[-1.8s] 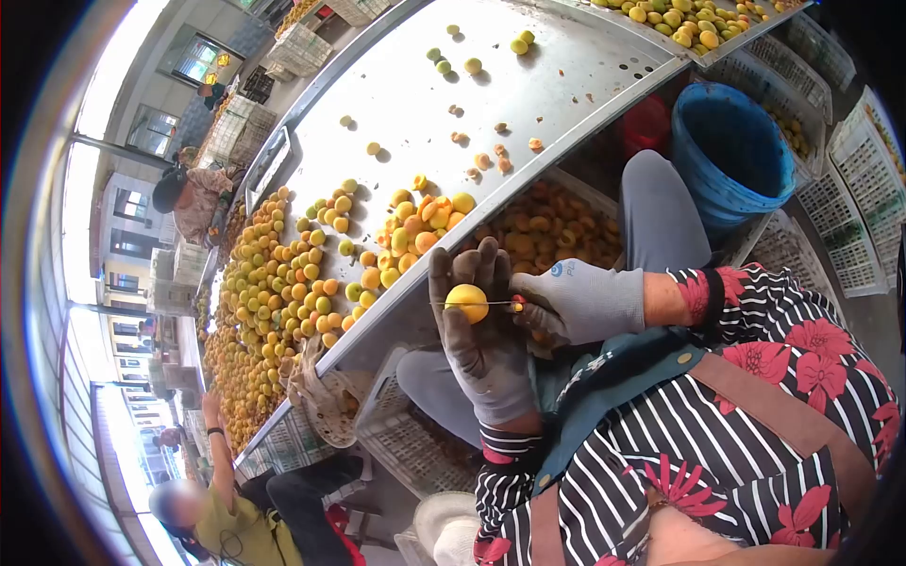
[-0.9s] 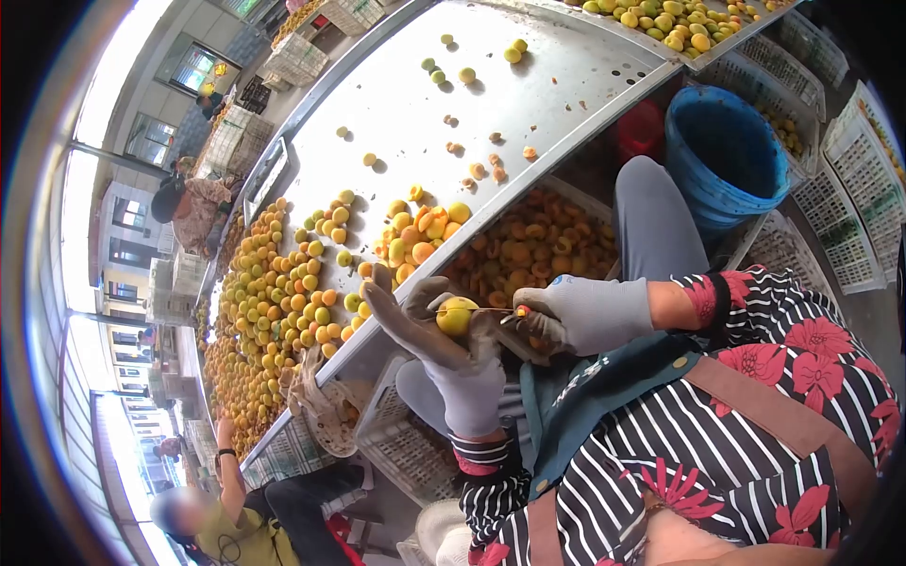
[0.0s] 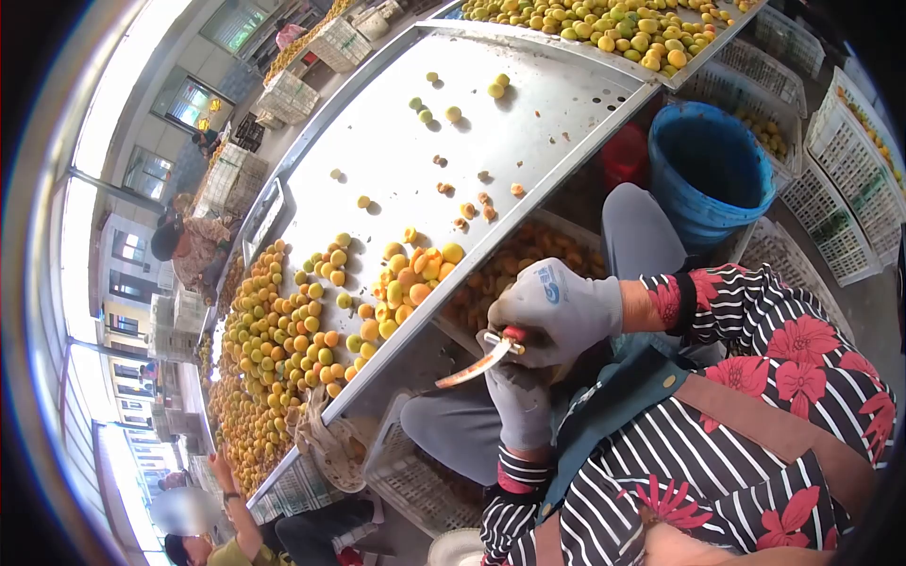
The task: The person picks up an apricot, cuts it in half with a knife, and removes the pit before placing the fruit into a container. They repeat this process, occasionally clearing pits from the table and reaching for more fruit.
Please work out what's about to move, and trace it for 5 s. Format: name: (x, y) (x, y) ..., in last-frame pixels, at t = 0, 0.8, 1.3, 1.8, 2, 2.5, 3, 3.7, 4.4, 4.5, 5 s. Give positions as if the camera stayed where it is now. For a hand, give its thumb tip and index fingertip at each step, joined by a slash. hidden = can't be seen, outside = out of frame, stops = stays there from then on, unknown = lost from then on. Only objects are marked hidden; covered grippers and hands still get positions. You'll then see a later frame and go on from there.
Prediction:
curved knife with red handle: (498, 348) (524, 393) (539, 389) (512, 407) (519, 407) (492, 315) (496, 330) (503, 381) (501, 351) (500, 363) (489, 340)
yellow-green apricot: hidden hidden hidden (480, 353) (488, 352) (505, 344) hidden hidden (526, 374) (526, 378) (524, 369)
left hand: (504, 344)/(514, 324) (547, 358)/(548, 329) (552, 369)/(533, 339) (480, 361)/(482, 333) (503, 365)/(487, 337) (519, 346)/(491, 319) (497, 346)/(485, 314) (502, 362)/(501, 318) (534, 358)/(504, 335) (540, 362)/(504, 332) (491, 351)/(503, 323)
right hand: (509, 357)/(508, 328) (530, 381)/(527, 358) (537, 383)/(521, 371) (520, 398)/(488, 387) (524, 397)/(496, 391) (489, 336)/(499, 330) (496, 342)/(474, 318) (516, 376)/(490, 355) (528, 360)/(487, 324) (524, 364)/(488, 338) (509, 351)/(488, 329)

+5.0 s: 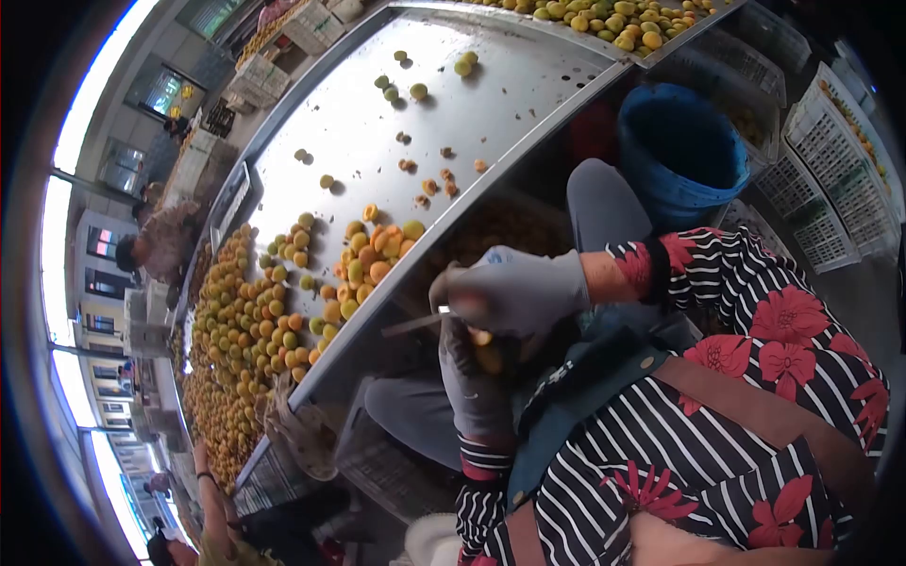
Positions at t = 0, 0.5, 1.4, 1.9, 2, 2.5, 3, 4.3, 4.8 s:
curved knife with red handle: (444, 313) (463, 184) (475, 222) (472, 145) (475, 159) (480, 198) (482, 225) (453, 221) (433, 258)
yellow-green apricot: (484, 345) (467, 327) (450, 298) (461, 308) (467, 310) (470, 315) hidden (476, 323) (483, 322)
left hand: (448, 326)/(462, 297) (440, 313)/(449, 273) (453, 301)/(438, 269) (478, 301)/(459, 285) (484, 301)/(460, 279) (486, 303)/(470, 286) (522, 330)/(493, 294) (491, 313)/(475, 297) (500, 319)/(490, 307)
right hand: (466, 324)/(443, 302) (433, 228)/(421, 237) (431, 261)/(426, 240) (438, 150)/(462, 210) (437, 173)/(462, 229) (438, 233)/(427, 245) (437, 263)/(429, 270) (442, 253)/(423, 270) (425, 300)/(425, 302)

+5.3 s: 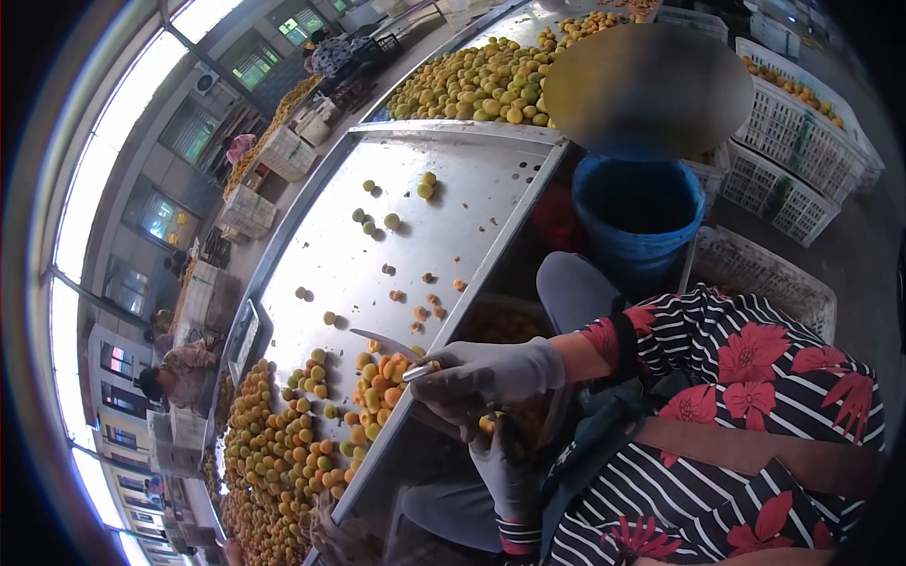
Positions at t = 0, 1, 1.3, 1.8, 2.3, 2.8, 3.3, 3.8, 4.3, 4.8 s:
curved knife with red handle: (418, 364) (478, 375) (458, 342) (414, 321) (370, 298) (361, 285) (396, 271) (401, 253) (390, 258) (385, 296)
yellow-green apricot: (488, 423) (486, 428) (486, 430) (449, 404) (417, 381) (391, 359) (392, 340) (370, 363) hidden hidden
left hand: (499, 417)/(495, 406) (506, 412)/(484, 396) (500, 410)/(480, 400) (464, 386)/(447, 368) (437, 363)/(414, 346) (400, 346)/(386, 342) (405, 335)/(389, 328) (357, 357)/(368, 353) (339, 377)/(351, 380) (347, 411)/(349, 413)
right hand: (415, 391)/(432, 409) (444, 407)/(434, 399) (426, 369)/(425, 383) (388, 347)/(404, 366) (348, 317)/(362, 336) (345, 302)/(358, 320) (377, 272)/(385, 289) (383, 256)/(387, 271) (375, 264)/(377, 275) (394, 308)/(401, 302)

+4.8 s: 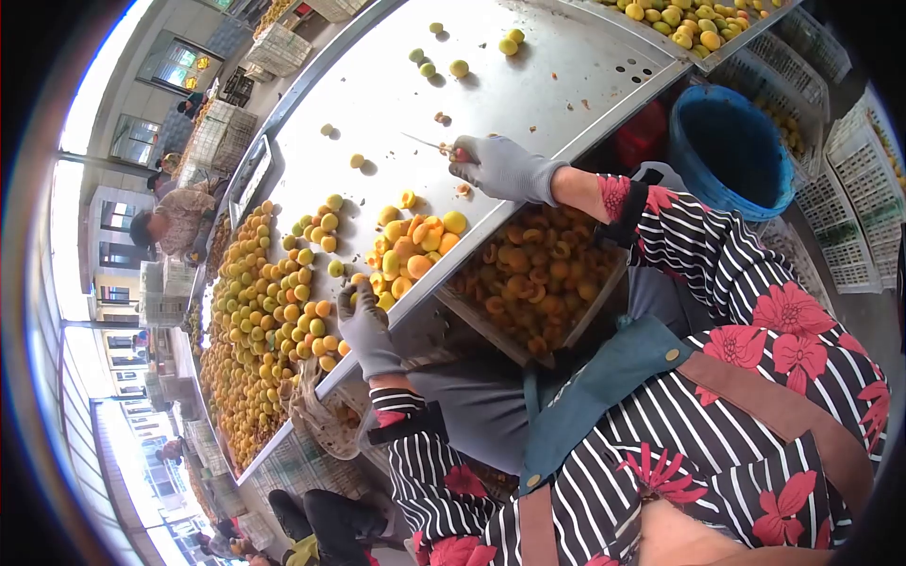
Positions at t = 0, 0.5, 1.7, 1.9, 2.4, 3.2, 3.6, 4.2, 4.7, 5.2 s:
curved knife with red handle: (444, 149) (508, 161) (518, 147) (519, 148) (513, 143) (509, 146) (411, 252) (432, 302) (433, 311) (435, 310)
orange-yellow apricot: hidden hidden hidden hidden hidden (331, 241) (375, 296) (413, 319) (419, 319) (408, 329)
left hand: (360, 281)/(361, 283) (414, 224)/(413, 216) (414, 195)/(406, 182) (411, 226)/(404, 213) (344, 269)/(340, 254) (336, 239)/(330, 232) (373, 313)/(371, 274) (379, 336)/(408, 290) (396, 336)/(408, 285) (412, 331)/(418, 307)
right hand: (454, 167)/(462, 161) (508, 174)/(518, 166) (513, 164)/(518, 162) (514, 168)/(515, 162) (505, 161)/(509, 160) (510, 163)/(502, 152) (425, 275)/(417, 260) (445, 326)/(437, 305) (448, 329)/(446, 308) (455, 334)/(445, 309)

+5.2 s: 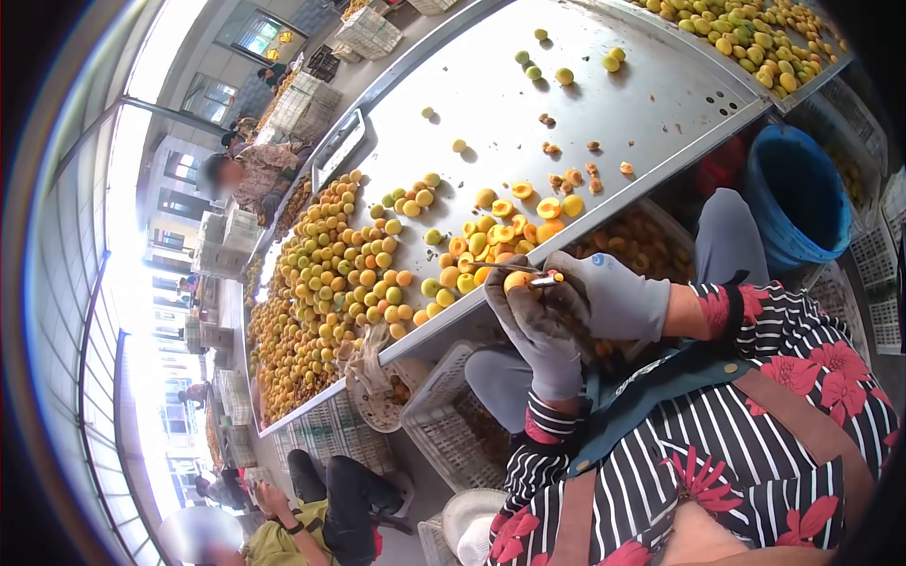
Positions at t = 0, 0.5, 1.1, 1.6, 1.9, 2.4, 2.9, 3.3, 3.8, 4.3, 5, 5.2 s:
curved knife with red handle: (541, 276) (521, 277) (519, 296) (530, 302) (532, 299) (541, 297) (546, 301) (549, 297) (549, 308) (553, 311) (556, 319) (557, 319)
orange-yellow apricot: (520, 284) (503, 290) (495, 310) (494, 298) (504, 293) (517, 294) (518, 298) (517, 295) (512, 311) (518, 307) (521, 315) (521, 317)
left hand: (523, 286)/(532, 267) (504, 291)/(503, 272) (489, 314)/(497, 293) (481, 308)/(496, 271) (492, 302)/(521, 276) (504, 295)/(494, 256) (507, 304)/(483, 261) (503, 299)/(498, 250) (507, 314)/(480, 270) (507, 310)/(493, 256) (527, 310)/(459, 271) (537, 312)/(445, 277)
right hand: (555, 299)/(550, 277) (527, 307)/(517, 288) (534, 305)/(524, 334) (538, 315)/(537, 303) (545, 313)/(541, 293) (550, 317)/(547, 302) (556, 318)/(555, 311) (556, 316)/(551, 301) (557, 323)/(557, 314) (562, 326)/(559, 308) (570, 335)/(567, 319) (572, 335)/(571, 321)

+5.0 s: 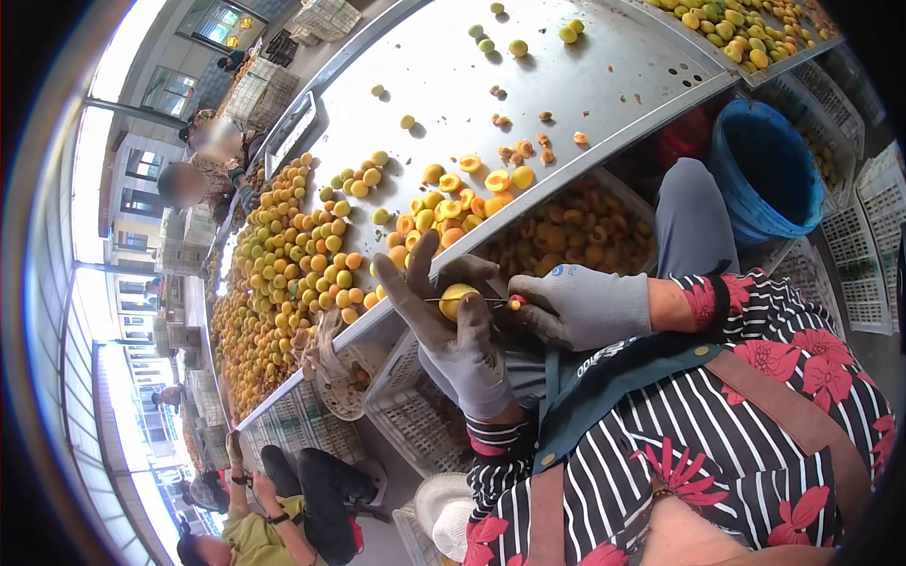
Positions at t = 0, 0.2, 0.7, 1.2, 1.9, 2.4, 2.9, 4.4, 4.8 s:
curved knife with red handle: (505, 301) (506, 303) (507, 300) (497, 290) (439, 301) (476, 262) (482, 302) (487, 270) (489, 274)
orange-yellow apricot: (459, 301) (458, 304) (454, 303) (458, 294) (450, 310) (482, 296) (500, 326) (513, 320) (505, 319)
left hand: (462, 296)/(390, 254) (474, 297)/(372, 261) (470, 278)/(369, 268) (461, 303)/(416, 251) (409, 314)/(402, 273) (457, 294)/(457, 262) (468, 298)/(490, 277) (482, 284)/(483, 249) (479, 287)/(500, 266)
right hand: (521, 319)/(518, 302) (522, 320)/(522, 304) (521, 314)/(528, 300) (507, 307)/(509, 311) (451, 328)/(434, 302) (477, 280)/(467, 251) (496, 313)/(470, 286) (498, 292)/(489, 268) (503, 301)/(483, 274)

